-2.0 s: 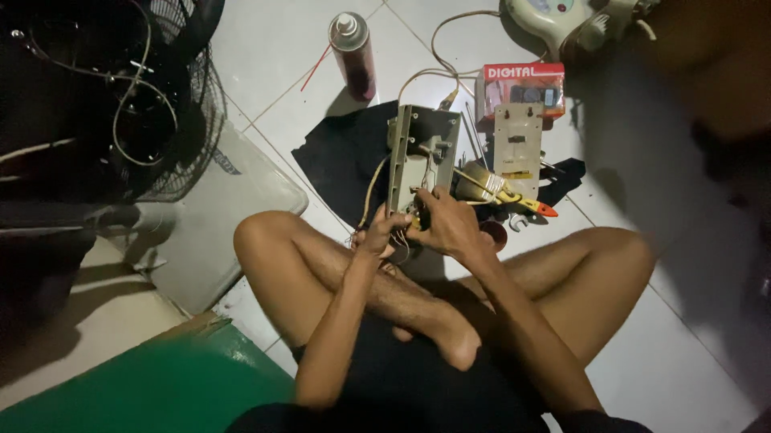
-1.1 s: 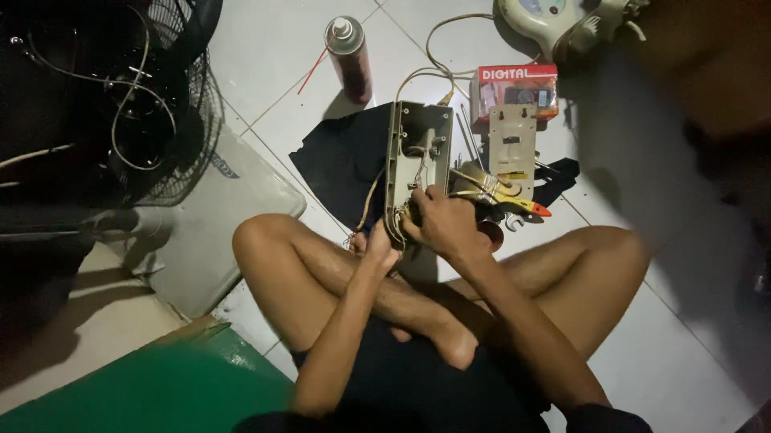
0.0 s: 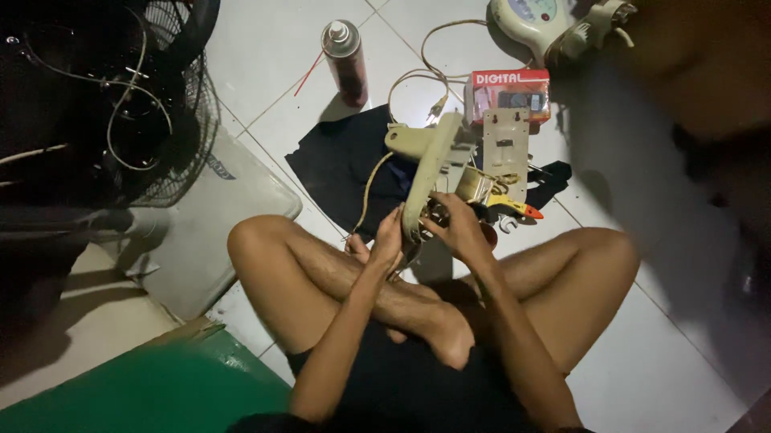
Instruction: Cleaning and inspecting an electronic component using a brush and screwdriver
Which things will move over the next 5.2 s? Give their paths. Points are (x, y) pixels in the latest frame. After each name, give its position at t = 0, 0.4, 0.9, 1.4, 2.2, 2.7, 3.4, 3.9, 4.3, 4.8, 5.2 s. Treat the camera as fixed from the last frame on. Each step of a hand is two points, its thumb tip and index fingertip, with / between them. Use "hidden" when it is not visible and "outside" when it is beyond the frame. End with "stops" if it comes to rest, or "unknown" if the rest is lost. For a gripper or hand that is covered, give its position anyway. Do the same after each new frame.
beige fan base housing with wires: (432, 176) (436, 179) (433, 182) (436, 182) (420, 181) (393, 176) (392, 179) (404, 183) (400, 174) (404, 174) (409, 177)
paintbrush with yellow and orange handle: (496, 197) (496, 197) (496, 197) (496, 197) (496, 197) (496, 197) (521, 198) (434, 145) (417, 134) (414, 133) (434, 137)
left hand: (401, 206)/(411, 207) (404, 208)/(412, 210) (401, 202)/(410, 224) (404, 202)/(411, 226) (389, 199)/(406, 203) (353, 194)/(394, 181) (356, 201)/(384, 188) (373, 203)/(397, 193) (376, 197)/(399, 189) (381, 197)/(403, 191) (385, 197)/(407, 191)
right hand: (421, 223)/(427, 198) (423, 224)/(429, 206) (424, 227)/(428, 210) (425, 228)/(424, 207) (414, 230)/(416, 209) (520, 212)/(543, 193) (515, 204)/(524, 199) (426, 146)/(434, 137) (414, 141)/(417, 139) (419, 135)/(416, 133) (422, 139)/(433, 148)

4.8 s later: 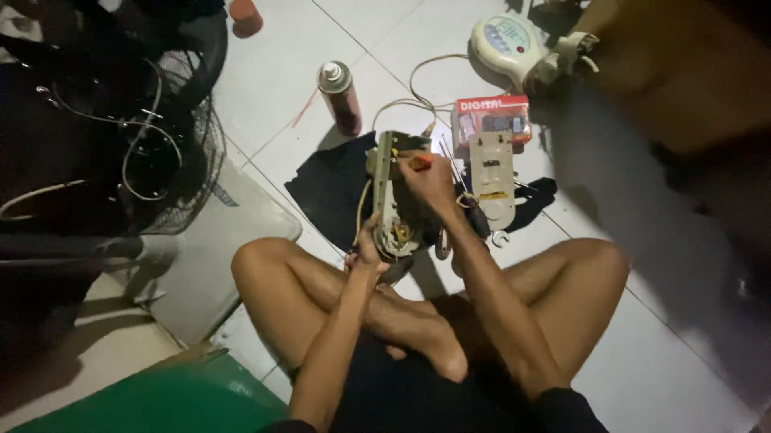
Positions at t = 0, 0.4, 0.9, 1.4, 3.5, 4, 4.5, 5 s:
paintbrush with yellow and orange handle: (404, 158) (421, 160) (429, 159) (502, 194) (489, 199) (489, 199) (490, 208) (484, 195)
left hand: (375, 218)/(396, 212) (379, 217)/(400, 212) (370, 211)/(394, 205) (365, 215)/(393, 202) (341, 255)/(365, 243) (352, 226)/(376, 215) (364, 225)/(383, 212) (369, 216)/(399, 207)
right hand: (408, 159)/(406, 158) (410, 162)/(421, 170) (431, 161)/(435, 163) (503, 193)/(511, 192) (652, 184)/(662, 173) (611, 229)/(632, 201) (508, 238)/(528, 226) (498, 203)/(510, 199)

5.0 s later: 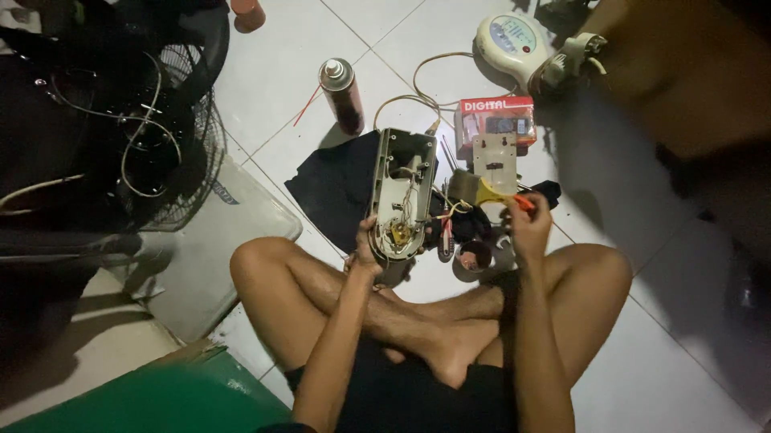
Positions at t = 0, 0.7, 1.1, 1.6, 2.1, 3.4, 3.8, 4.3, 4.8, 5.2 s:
paintbrush with yellow and orange handle: (488, 194) (447, 188) (448, 173) (454, 180) (447, 202) (444, 173) (450, 203) (451, 204) (439, 206) (444, 202)
left hand: (371, 213)/(401, 205) (379, 216)/(401, 212) (387, 219)/(411, 216) (389, 217)/(412, 214) (385, 216)/(407, 213) (393, 213)/(413, 212) (388, 212)/(410, 210) stops
right hand: (501, 203)/(514, 198) (459, 185)/(456, 187) (461, 178)/(460, 177) (472, 178)/(468, 185) (465, 193)/(463, 200) (450, 171)/(451, 177) (464, 193)/(463, 200) (465, 191)/(462, 196) (461, 200)/(460, 207) (460, 213)/(456, 208)

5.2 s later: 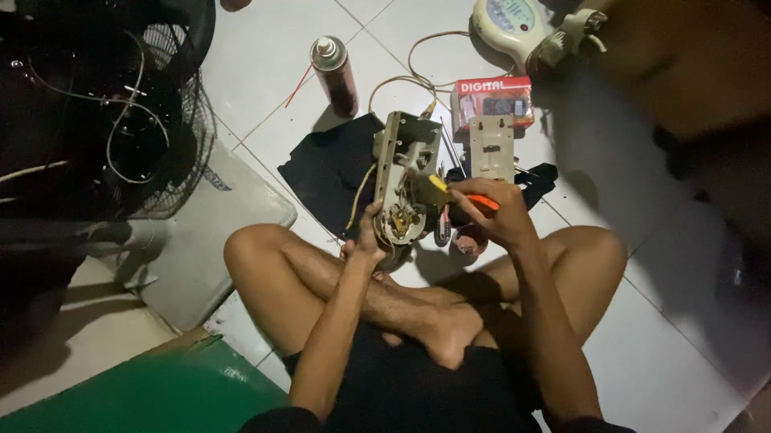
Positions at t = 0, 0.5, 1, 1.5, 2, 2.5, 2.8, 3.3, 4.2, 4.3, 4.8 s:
paintbrush with yellow and orange handle: (441, 186) (453, 177) (432, 187) (466, 186) (452, 218) (433, 195) (430, 205) (434, 191) (478, 186) (479, 187) (471, 223)
left hand: (379, 199)/(403, 191) (378, 199)/(399, 192) (376, 199)/(397, 194) (377, 197)/(398, 191) (378, 201)/(398, 197) (378, 199)/(400, 196) (377, 198)/(400, 192) (385, 203)/(403, 200) (372, 197)/(393, 192) (373, 196)/(397, 189) (364, 198)/(386, 189)
right hand: (458, 198)/(454, 192) (469, 175)/(465, 180) (461, 178)/(455, 186) (488, 181)/(481, 189) (475, 198)/(471, 213) (459, 193)/(450, 201) (452, 193)/(445, 205) (439, 192)/(439, 203) (512, 179)/(496, 194) (513, 182)/(499, 195) (501, 202)/(489, 219)

